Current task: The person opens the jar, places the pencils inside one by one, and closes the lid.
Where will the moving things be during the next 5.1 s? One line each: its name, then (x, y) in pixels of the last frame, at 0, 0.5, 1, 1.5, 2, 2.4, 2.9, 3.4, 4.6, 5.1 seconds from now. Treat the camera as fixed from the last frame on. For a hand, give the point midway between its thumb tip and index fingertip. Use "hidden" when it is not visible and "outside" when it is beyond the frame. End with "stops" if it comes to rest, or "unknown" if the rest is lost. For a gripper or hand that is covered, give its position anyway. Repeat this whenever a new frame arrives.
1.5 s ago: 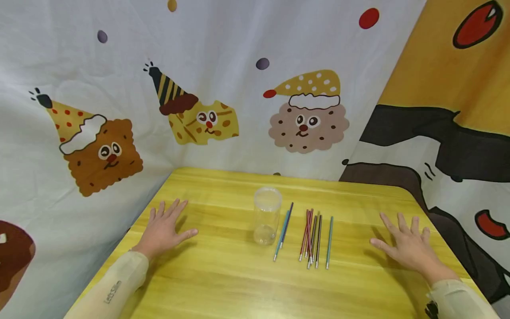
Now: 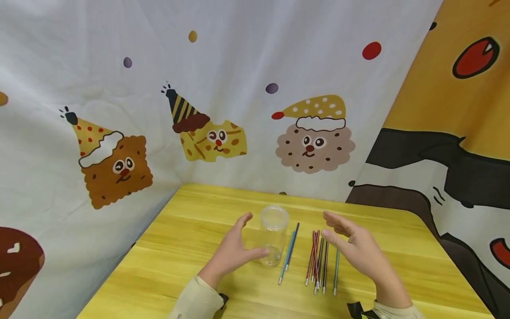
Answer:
left hand: (261, 231) (279, 228) (279, 227) (279, 230) stops
right hand: (325, 223) (297, 212) (276, 217) stops

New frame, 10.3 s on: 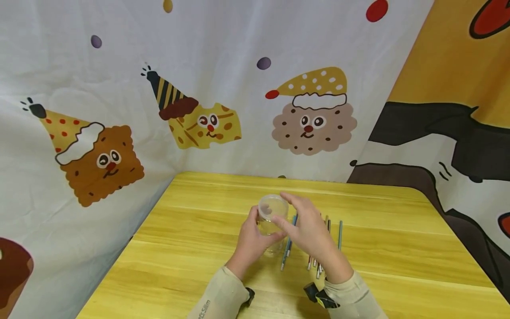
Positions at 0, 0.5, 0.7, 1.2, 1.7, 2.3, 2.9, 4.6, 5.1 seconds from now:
translucent round jar lid: (273, 206) (273, 206) (270, 207) (267, 208) (265, 209) (265, 206) (266, 209) (270, 209) (266, 190)
right hand: (278, 206) (269, 208) (266, 207) (264, 208) (266, 215) (265, 215) (265, 211) (272, 216) (264, 192)

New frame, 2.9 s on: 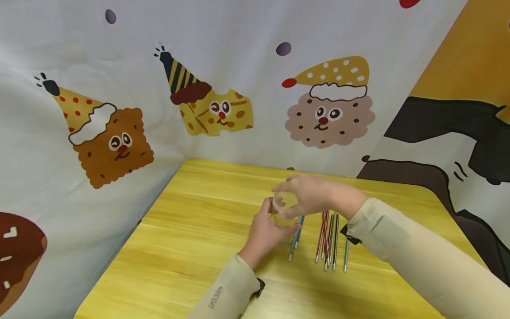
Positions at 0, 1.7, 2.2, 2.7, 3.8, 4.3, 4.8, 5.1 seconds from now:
clear plastic jar: (284, 220) (286, 221) (288, 219) (289, 217) (284, 207) stops
translucent round jar lid: (286, 202) (290, 202) (288, 183) (390, 213) (394, 221) stops
teal pencil: (347, 247) (347, 247) (347, 247) (347, 247) (369, 248) (335, 133) (293, 187) (289, 203)
left hand: (294, 214) (297, 215) (297, 216) (297, 215) (291, 203) (290, 197) stops
right hand: (279, 203) (286, 209) (281, 185) (385, 204) (351, 213) (338, 102) (290, 159) (285, 175)

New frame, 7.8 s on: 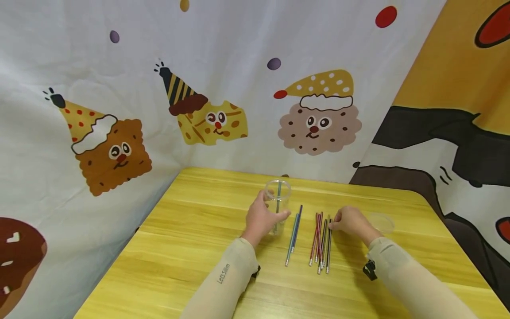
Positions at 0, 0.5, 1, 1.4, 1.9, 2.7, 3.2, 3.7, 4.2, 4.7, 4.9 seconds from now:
black striped pencil: (329, 245) (342, 247) (350, 232) (313, 146) (282, 169) (277, 204) stops
left hand: (283, 203) (283, 202) (283, 203) (283, 203) (284, 203) (284, 203) (284, 204) (283, 203) (283, 194) (286, 191) (286, 191)
right hand: (335, 228) (347, 229) (347, 209) (328, 121) (293, 142) (277, 181) (276, 186) (275, 187) (276, 188) (276, 187) (280, 183)

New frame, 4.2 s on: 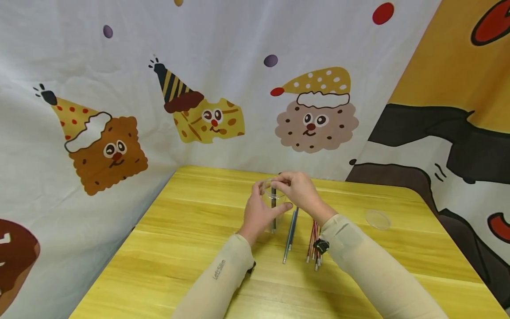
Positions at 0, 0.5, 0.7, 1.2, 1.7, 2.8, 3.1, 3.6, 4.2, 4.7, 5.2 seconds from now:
yellow pencil: (323, 238) (323, 238) (323, 238) (323, 238) (323, 238) (346, 225) (316, 140) (278, 186) (276, 204) (275, 204) (276, 200)
left hand: (280, 192) (284, 189) (284, 189) (284, 190) (284, 190) (282, 195) (281, 206) stops
right hand: (274, 186) (273, 185) (278, 181) (334, 208) (337, 219) (335, 198) (321, 113) (279, 160) (274, 184) (273, 182) (286, 169)

